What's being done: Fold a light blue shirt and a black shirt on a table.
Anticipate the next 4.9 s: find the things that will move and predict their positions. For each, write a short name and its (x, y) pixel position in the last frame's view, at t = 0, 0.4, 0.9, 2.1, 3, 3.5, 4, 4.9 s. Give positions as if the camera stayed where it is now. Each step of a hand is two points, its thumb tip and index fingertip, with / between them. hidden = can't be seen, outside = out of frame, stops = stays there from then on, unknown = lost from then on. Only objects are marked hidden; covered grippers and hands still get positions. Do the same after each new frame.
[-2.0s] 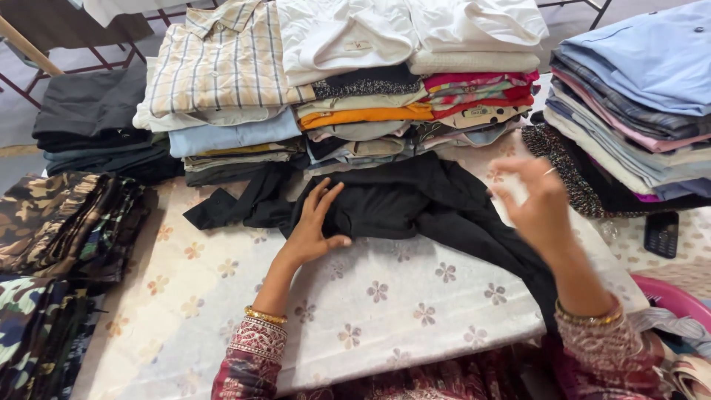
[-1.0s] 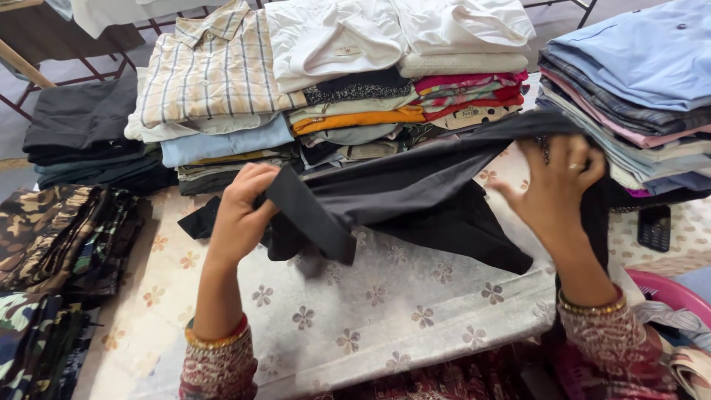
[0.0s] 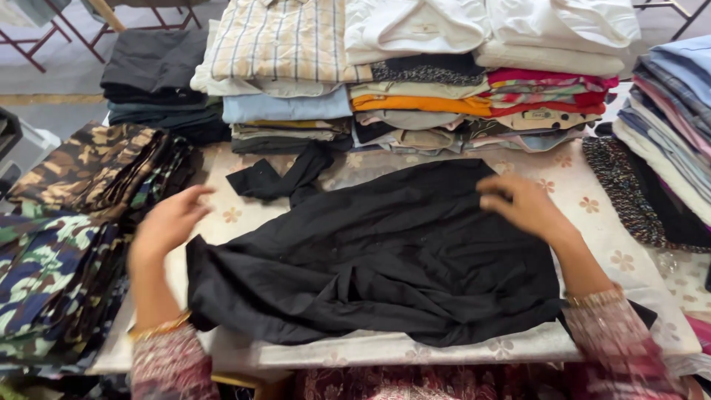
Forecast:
black long-sleeved shirt: (383, 253) (387, 248) (394, 285) (402, 246) (402, 246) (394, 252) (401, 264) (398, 232)
left hand: (210, 212)/(212, 193) (285, 215)/(282, 197) (301, 284)/(303, 215) (276, 321)/(297, 294) (293, 270)/(309, 250) (288, 201)/(300, 176) (337, 157)/(342, 149) (211, 139)/(226, 110)
right hand: (482, 209)/(479, 190) (466, 183)/(472, 158) (541, 308)/(538, 291) (565, 300)/(548, 273) (552, 225)/(541, 206) (500, 175)/(495, 166) (436, 187)/(435, 163) (518, 158)/(522, 148)

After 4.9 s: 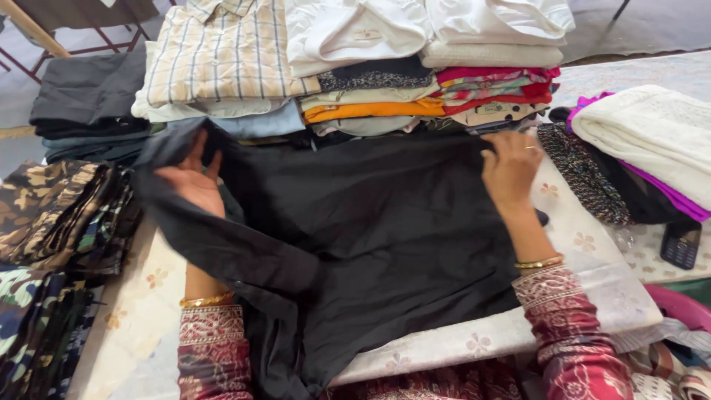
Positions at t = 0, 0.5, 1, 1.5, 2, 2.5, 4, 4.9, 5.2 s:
black long-sleeved shirt: (367, 244) (372, 249) (366, 255) (361, 237) (362, 241) (354, 242) (351, 250) (361, 234) (364, 236)
left hand: (162, 169)/(177, 137) (268, 259)/(270, 201) (240, 208)/(221, 184) (244, 176)/(239, 175) (244, 173)/(235, 162) (254, 194)/(227, 165) (254, 209)/(238, 179) (262, 177)/(256, 172) (261, 178)/(255, 170)
right hand: (478, 156)/(481, 146) (437, 203)/(436, 182) (441, 193)/(441, 182) (447, 152)/(451, 140) (455, 146)/(460, 138) (421, 158)/(413, 148) (426, 163)/(425, 152) (474, 132)/(485, 121) (480, 138)/(488, 131)

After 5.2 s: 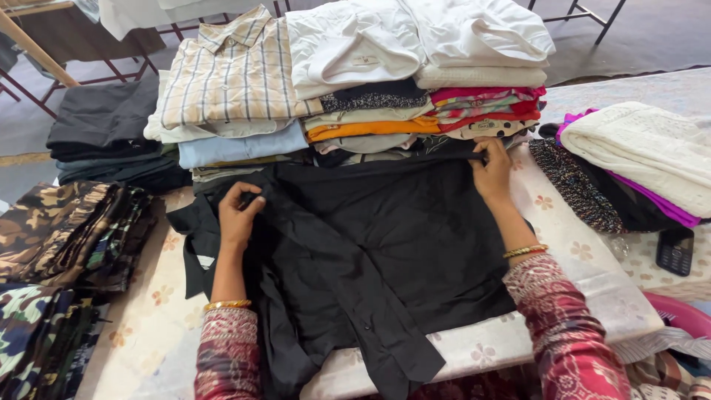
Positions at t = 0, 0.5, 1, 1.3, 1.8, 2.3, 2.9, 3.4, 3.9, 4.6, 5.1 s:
black long-sleeved shirt: (364, 256) (368, 279) (366, 275) (368, 276) (372, 261) stops
left hand: (263, 201)/(257, 194) (225, 270)/(233, 242) (180, 251)/(190, 243) (136, 283)/(139, 277) (231, 208)/(241, 190) (219, 204)/(226, 189) (216, 200)/(225, 189) (252, 209)/(231, 180) (240, 229)/(244, 197) (272, 231)/(258, 212) (228, 233)/(217, 209)
right hand: (472, 158)/(479, 151) (486, 195)/(481, 185) (472, 177)/(481, 171) (476, 178)/(486, 173) (457, 223)/(451, 195) (502, 187)/(491, 175) (484, 177)/(482, 169) (493, 186)/(485, 175) (503, 185)/(491, 177) (449, 206)/(452, 182) (482, 189)/(495, 164)

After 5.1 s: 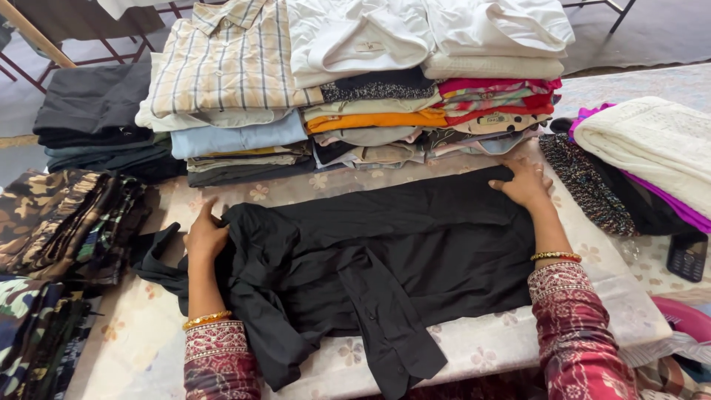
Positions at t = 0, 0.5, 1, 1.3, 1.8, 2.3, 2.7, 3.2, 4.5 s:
black long-sleeved shirt: (372, 258) (365, 260) (373, 256) (369, 250) (359, 249) (373, 256) (372, 257) (372, 256) (363, 255)
left hand: (229, 226)/(217, 202) (218, 212)/(221, 197) (212, 218)/(223, 215) (212, 226)/(226, 210) (226, 243)/(245, 219) (234, 236)/(233, 225) (237, 227)/(232, 220) (243, 222)/(230, 215) (304, 218)/(315, 193)
right hand: (490, 185)/(505, 159) (501, 176)/(510, 165) (451, 196)/(454, 170) (439, 194)/(441, 176) (403, 281)/(385, 253) (490, 286)/(470, 247) (535, 192)/(543, 175) (525, 178)/(538, 173) (500, 187)/(489, 172)

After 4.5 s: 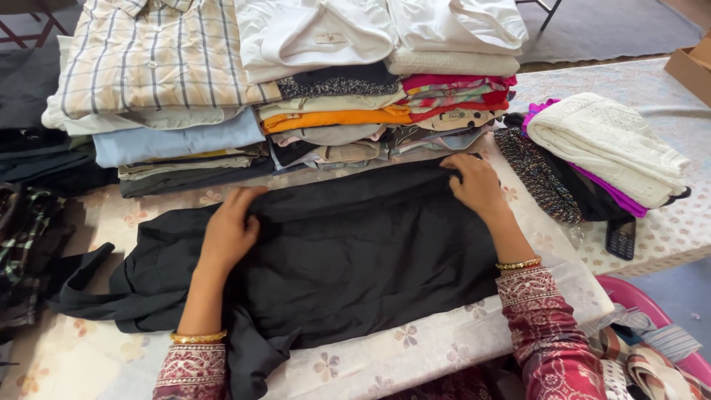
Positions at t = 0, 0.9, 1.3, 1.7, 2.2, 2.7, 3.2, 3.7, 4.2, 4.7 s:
black long-sleeved shirt: (322, 256) (326, 258) (321, 258) (323, 259) (314, 260) (334, 254) (339, 264) (345, 265) (334, 259) (337, 263)
left hand: (255, 220)/(266, 193) (258, 233)/(266, 219) (275, 238)/(270, 225) (256, 221)/(246, 197) (191, 237)/(167, 211) (176, 248)/(166, 230) outside/(154, 379) outside (180, 374)/(183, 361) (119, 391)/(135, 374)
right hand: (454, 179)/(444, 165) (446, 195)/(445, 186) (428, 211)/(430, 196) (429, 191)/(437, 177) (432, 177)/(440, 154) (441, 183)/(445, 159) (486, 302)/(481, 277) (491, 282)/(489, 275) (494, 251)/(491, 244) (465, 291)/(458, 271)

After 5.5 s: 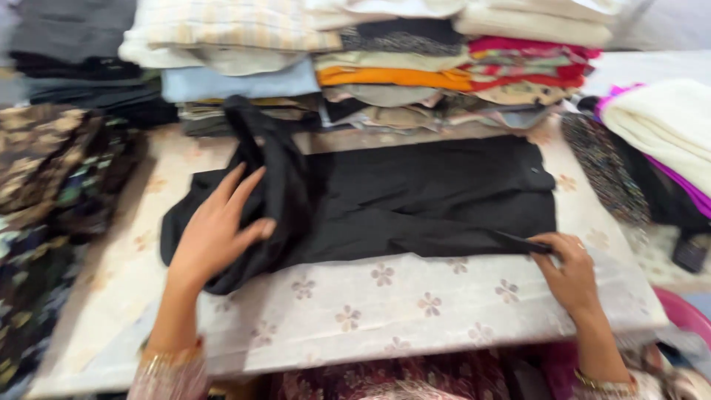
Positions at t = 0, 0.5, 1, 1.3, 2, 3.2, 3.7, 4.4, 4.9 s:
black long-sleeved shirt: (367, 206) (347, 205) (354, 203) (354, 230) (351, 229) (349, 225) (355, 219) (362, 222) (366, 204)
left hand: (270, 228)/(257, 170) (202, 232)/(199, 232) (187, 251)/(177, 241) (206, 285)/(194, 256) (203, 196)/(189, 176) (211, 180)/(185, 164) (205, 163)/(197, 143) (216, 237)/(201, 215) (307, 131)/(291, 116)
right hand: (537, 252)/(543, 229) (531, 175)/(534, 171) (555, 210)/(561, 185) (558, 260)/(555, 242) (519, 155)/(520, 142) (513, 150)/(526, 136) (521, 139)/(533, 129) (525, 196)/(531, 175) (424, 204)/(419, 179)

